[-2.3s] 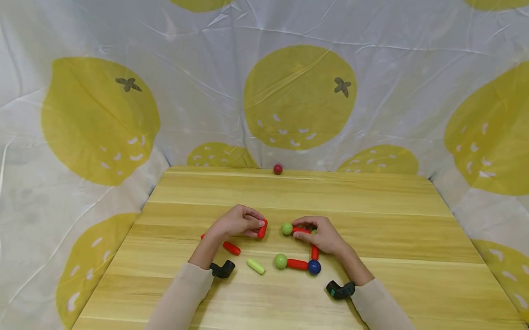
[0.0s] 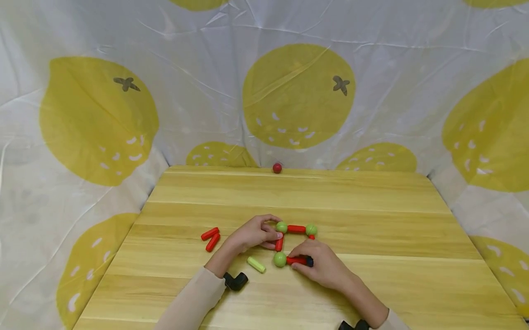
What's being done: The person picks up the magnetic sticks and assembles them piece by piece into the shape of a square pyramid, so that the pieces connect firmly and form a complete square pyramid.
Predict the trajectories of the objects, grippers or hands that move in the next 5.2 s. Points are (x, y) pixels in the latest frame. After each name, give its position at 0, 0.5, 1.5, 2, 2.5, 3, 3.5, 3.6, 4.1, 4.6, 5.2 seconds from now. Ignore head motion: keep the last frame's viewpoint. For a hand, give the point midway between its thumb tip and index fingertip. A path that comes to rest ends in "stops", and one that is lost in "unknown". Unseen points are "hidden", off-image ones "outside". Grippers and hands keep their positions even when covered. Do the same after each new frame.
magnetic frame of red sticks with green and blue balls: (297, 245) (295, 242) (294, 229) stops
red magnetic stick: (279, 243) (279, 240) (279, 227) (279, 227) (279, 226) (279, 226) (279, 224) (279, 224) hidden hidden (289, 241)
light green magnetic stick: (256, 264) (256, 264) (256, 264) (256, 264) (258, 262) (275, 240) (280, 235) (281, 236) (289, 238) (305, 240) (306, 239)
left hand: (277, 230) (275, 228) (262, 240) (252, 272) (254, 266) (269, 244) (275, 239) (276, 239) (284, 242) (291, 249) (244, 252)
right hand: (284, 265) (287, 259) (297, 246) (299, 238) (299, 239) (299, 239) (300, 239) (301, 237) (308, 228) (304, 220) (305, 218)

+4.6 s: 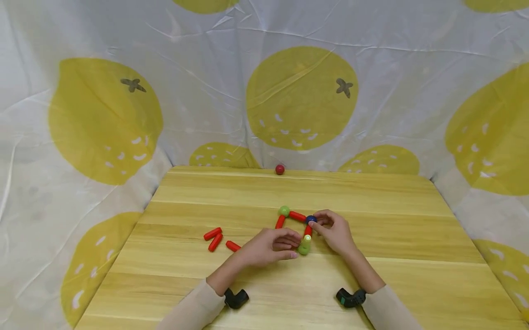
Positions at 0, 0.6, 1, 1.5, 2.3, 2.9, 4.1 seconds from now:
red magnetic stick: hidden (291, 242) (291, 241) (291, 242) (291, 243) (294, 243) (304, 236)
light green magnetic stick: (307, 241) (308, 240) (308, 240) (309, 240) (309, 240) (311, 238) (318, 222)
red magnetic stick: (233, 246) (233, 246) (235, 247) (250, 237) (277, 231) (278, 232) (292, 236)
left hand: (293, 249) (246, 252) (238, 252) (248, 240) (271, 231) (274, 236) (284, 240)
right hand: (306, 221) (307, 219) (307, 219) (307, 219) (305, 219) (306, 215) (313, 230)

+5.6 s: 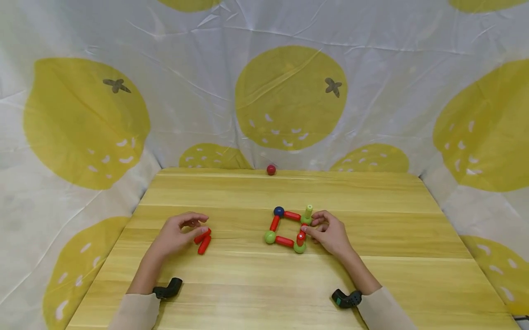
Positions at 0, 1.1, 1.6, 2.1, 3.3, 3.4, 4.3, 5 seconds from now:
red magnetic stick: (303, 230) (303, 229) (304, 228) (302, 226) (302, 226) (302, 226) (293, 217) (288, 217)
light green magnetic stick: (308, 212) (308, 212) (308, 212) (304, 208) (302, 207) (302, 207) (282, 202) (273, 207)
red magnetic stick: (300, 238) (301, 239) (301, 239) (304, 235) (305, 235) (305, 235) (308, 219) (304, 211)
red magnetic stick: (203, 236) (205, 224) (207, 218) (244, 225) (272, 234) (272, 234) (292, 242) (302, 239)
left hand: (201, 226) (200, 224) (204, 219) (240, 227) (268, 235) (268, 234) (284, 244) (264, 237)
right hand: (302, 225) (301, 225) (301, 225) (298, 220) (306, 230) (307, 237) (301, 228) (296, 221)

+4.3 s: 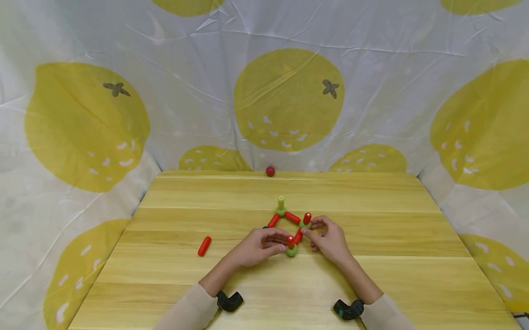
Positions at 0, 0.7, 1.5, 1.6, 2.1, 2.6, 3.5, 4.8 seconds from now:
light green magnetic stick: (281, 203) (273, 208) stops
red magnetic stick: (291, 242) (301, 239) (301, 239) (302, 239) (299, 242) (300, 241) stops
red magnetic stick: (204, 246) (204, 246) (204, 246) (205, 245) (208, 244) (234, 233) (270, 234) (274, 233)
left hand: (283, 244) (263, 237) (206, 235) (206, 236) (207, 240) (231, 232) (266, 232) (268, 234)
right hand: (300, 228) (295, 221) (296, 221) (296, 221) (294, 223) (295, 223) (295, 221) (296, 241)

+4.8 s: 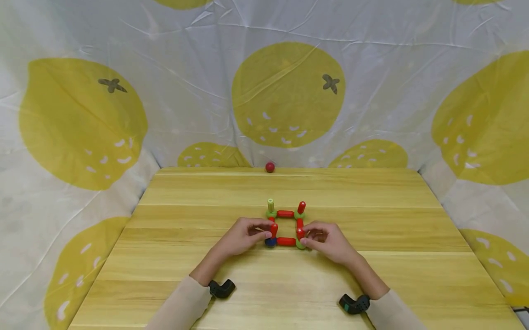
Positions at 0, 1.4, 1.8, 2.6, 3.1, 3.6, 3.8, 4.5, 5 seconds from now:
light green magnetic stick: (270, 205) (271, 205) (272, 205) (277, 214) stops
red magnetic stick: (302, 207) (301, 207) (302, 207) (296, 216) stops
left hand: (268, 232) (260, 210) (266, 207) (272, 215) (271, 217) (273, 223) (274, 223) (262, 196) (266, 177)
right hand: (296, 238) (303, 215) (296, 212) (291, 218) (294, 218) (290, 224) (289, 224) (298, 217) (297, 219)

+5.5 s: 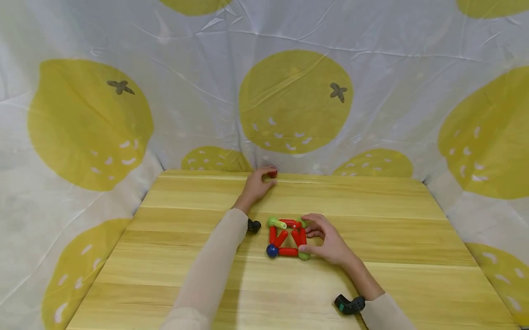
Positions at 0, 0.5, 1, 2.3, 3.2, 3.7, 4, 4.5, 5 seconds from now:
red magnetic ball: (273, 173) (269, 176) (267, 186) (290, 227) stops
left hand: (271, 176) (268, 176) (264, 186) (287, 229) (276, 223) stops

